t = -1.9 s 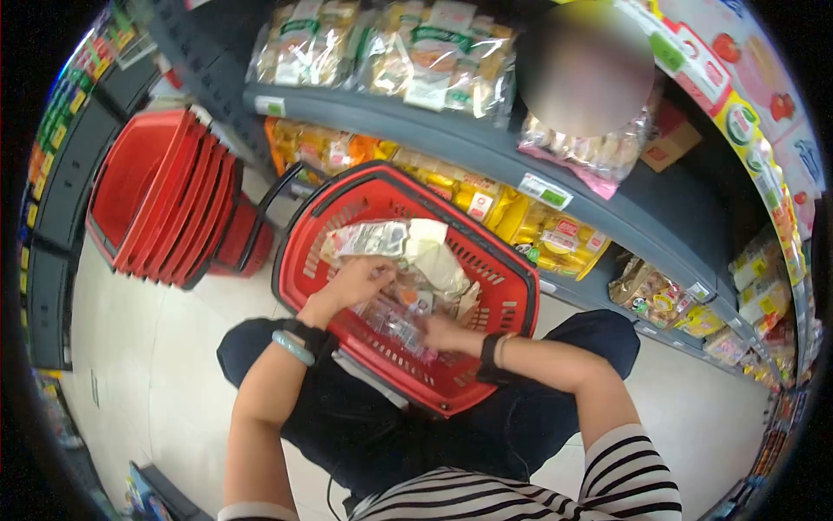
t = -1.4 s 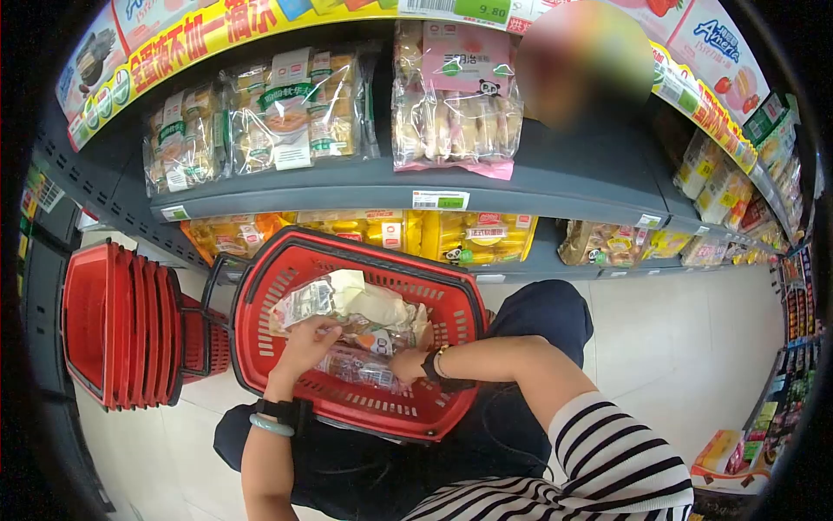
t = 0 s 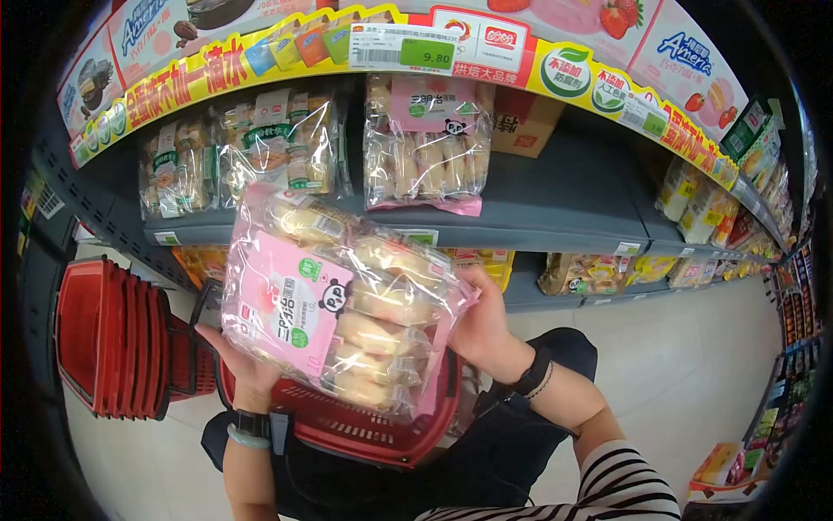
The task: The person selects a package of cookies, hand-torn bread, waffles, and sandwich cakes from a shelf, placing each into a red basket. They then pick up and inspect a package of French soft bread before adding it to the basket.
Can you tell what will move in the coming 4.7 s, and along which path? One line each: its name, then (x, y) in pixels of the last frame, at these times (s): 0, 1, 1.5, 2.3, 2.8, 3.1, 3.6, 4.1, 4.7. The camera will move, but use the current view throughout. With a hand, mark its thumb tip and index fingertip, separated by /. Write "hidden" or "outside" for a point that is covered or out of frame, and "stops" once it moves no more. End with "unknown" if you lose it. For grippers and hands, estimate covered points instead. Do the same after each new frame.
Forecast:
pink sandwich cake package: (341, 302) (321, 337) (331, 334) (320, 334) (320, 333) (321, 337) (321, 337) (334, 348) (335, 337)
left hand: (200, 322)/(255, 283) (263, 340)/(280, 317) (269, 332)/(288, 315) (264, 331)/(284, 314) (263, 332)/(286, 315) (264, 332)/(288, 316) (274, 324)/(294, 312) (283, 330)/(301, 323) (274, 326)/(300, 313)
right hand: (461, 267)/(419, 260) (360, 336)/(352, 294) (365, 323)/(357, 296) (364, 318)/(358, 297) (373, 326)/(366, 295) (377, 321)/(367, 294) (373, 305)/(367, 292) (376, 317)/(372, 308) (362, 345)/(376, 296)

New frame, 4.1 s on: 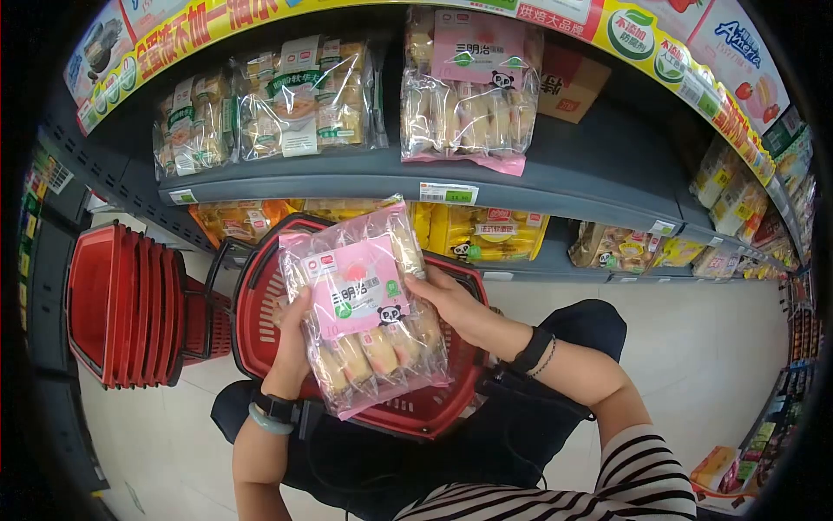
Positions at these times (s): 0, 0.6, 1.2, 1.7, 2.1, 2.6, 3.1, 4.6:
pink sandwich cake package: (362, 310) (364, 298) (409, 238) (509, 220) (393, 310) (486, 277) (591, 187) (589, 117)
left hand: (306, 289)/(325, 282) (297, 285)/(325, 271) (379, 278)/(349, 232) (574, 357)/(485, 287) (321, 407)/(335, 320) (467, 364)/(412, 302) (561, 248)/(513, 186) (311, 293)/(298, 287)
right hand: (409, 277)/(403, 267) (395, 307)/(410, 254) (480, 237)/(471, 199) (538, 331)/(568, 257) (537, 385)/(547, 343) (576, 253)/(537, 230) (646, 198)/(619, 182) (441, 272)/(438, 248)

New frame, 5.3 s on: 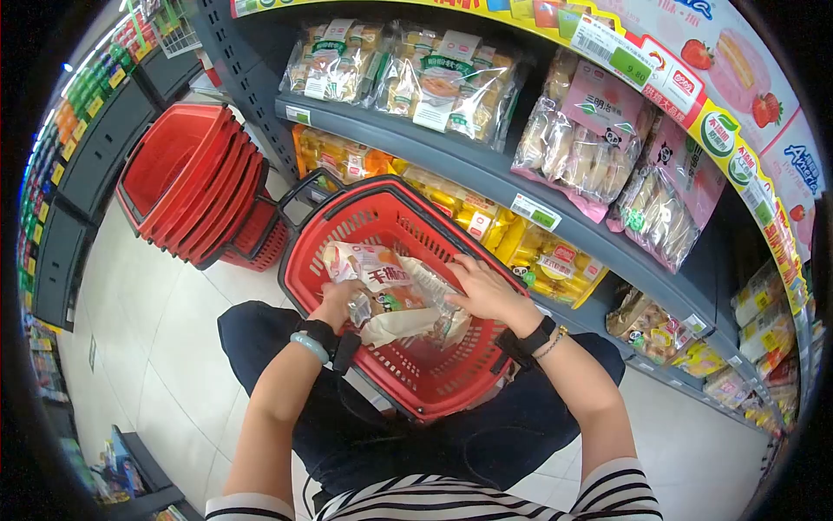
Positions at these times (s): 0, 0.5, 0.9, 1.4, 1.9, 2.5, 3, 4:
cream hand-torn bread bag: (377, 289) (380, 311) (423, 359) (536, 395) (533, 327) (525, 319) (555, 328) (767, 362)
left hand: (363, 284)/(358, 284) (353, 277)/(359, 278) (343, 286)/(355, 281) (317, 269)/(354, 254) (398, 301)/(388, 258) (430, 318)/(420, 274) (437, 347)/(424, 292) (453, 268)/(452, 250)
right hand: (451, 297)/(452, 263) (456, 302)/(458, 267) (465, 289)/(472, 256) (502, 263)/(485, 235) (523, 277)/(516, 240) (580, 269)/(553, 244) (585, 265)/(576, 259) (613, 275)/(600, 266)

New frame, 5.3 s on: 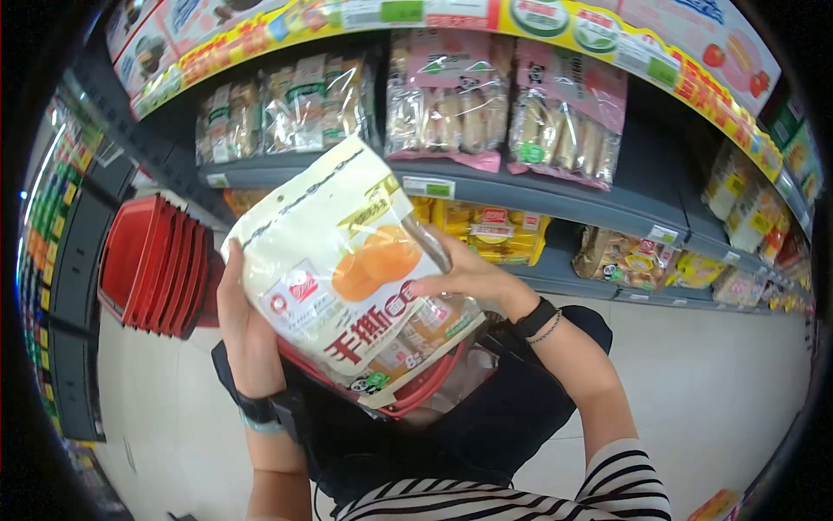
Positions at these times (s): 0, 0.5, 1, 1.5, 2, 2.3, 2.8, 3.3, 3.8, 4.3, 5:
cream hand-torn bread bag: (354, 274) (363, 252) (355, 253) (365, 246) (320, 289) (333, 298) (348, 314) (362, 312) (394, 300) (418, 303) (412, 302)
left hand: (236, 239)/(262, 220) (270, 261)/(293, 240) (323, 306)/(318, 280) (317, 292)/(291, 270) (288, 298)/(309, 267) (293, 297)/(322, 267) (293, 294)/(331, 263) (295, 289)/(338, 259) (368, 320)/(387, 296) (362, 315)/(376, 289) (411, 362)/(361, 284)
right hand: (413, 299)/(405, 229) (425, 247)/(423, 212) (429, 242)/(432, 210) (417, 261)/(425, 222) (387, 404)/(352, 361) (425, 268)/(429, 235) (432, 279)/(444, 278) (445, 263)/(455, 281) (457, 274)/(442, 277) (456, 290)/(443, 297) (449, 290)/(427, 292)

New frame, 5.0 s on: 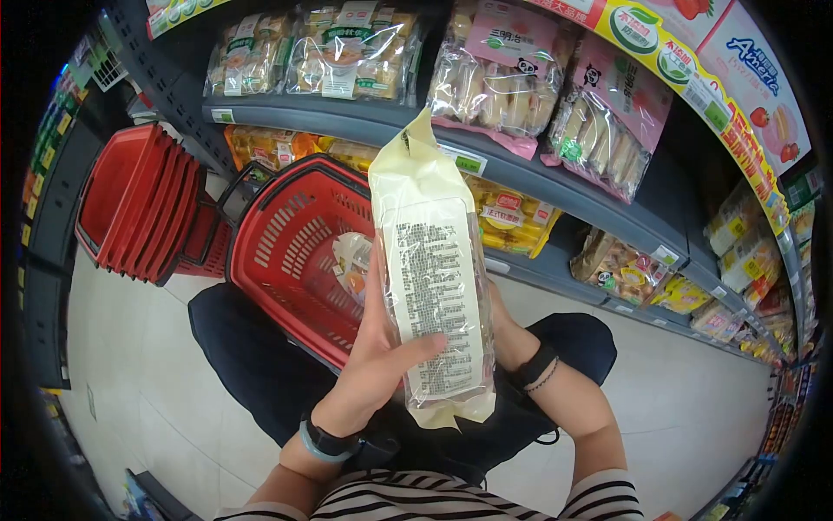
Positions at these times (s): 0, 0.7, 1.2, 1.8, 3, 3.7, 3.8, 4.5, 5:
cream hand-torn bread bag: (432, 276) (438, 278) (430, 279) (425, 276) (396, 250) (672, 224) (694, 235) (691, 192) (691, 190)
left hand: (443, 343)/(389, 249) (456, 330)/(396, 248) (407, 288)/(396, 249) (390, 274)/(387, 251) (359, 293)/(358, 271) (647, 265)/(639, 200) (680, 267)/(672, 216) (673, 180)/(672, 141) (676, 194)/(674, 149)
right hand: (463, 269)/(438, 267) (470, 262)/(445, 261) (492, 251)/(478, 248) (491, 254)/(480, 251) (479, 240)/(476, 250) (706, 264)/(699, 268) (722, 273)/(715, 276) (715, 208)/(712, 206) (711, 207)/(713, 209)

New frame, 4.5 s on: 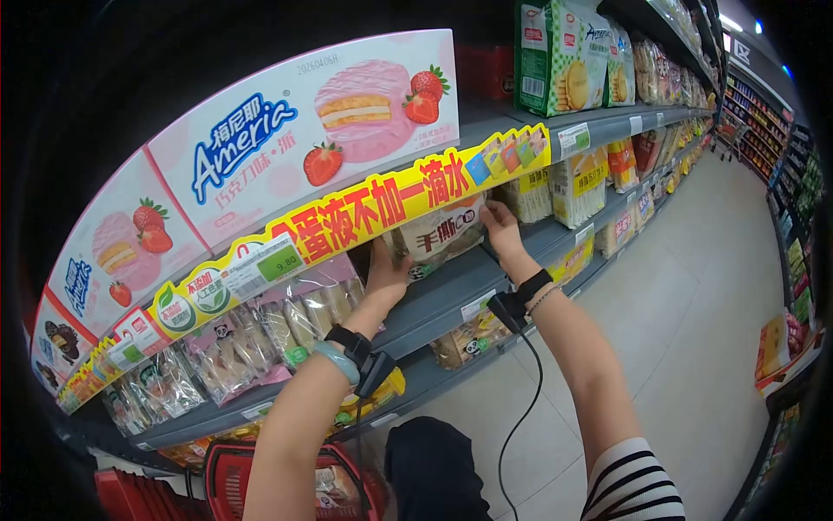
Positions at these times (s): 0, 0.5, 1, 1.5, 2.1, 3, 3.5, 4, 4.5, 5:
cream hand-torn bread bag: (332, 486) (332, 486) (332, 486) (336, 479) (347, 485) (266, 503) (274, 508) (280, 479) (307, 496) (306, 478)
left hand: (408, 253)/(375, 224) (409, 275)/(369, 244) (306, 491)/(308, 474) (279, 482)/(284, 480) (288, 484)/(295, 489) outside (159, 504)/(171, 494) outside outside outside
right hand: (481, 207)/(482, 205) (479, 210)/(487, 204) (320, 411)/(312, 399) (328, 476)/(340, 475) (354, 491)/(359, 486) outside/(311, 507) outside/(285, 514) outside/(307, 497) outside/(315, 509) outside/(318, 499)

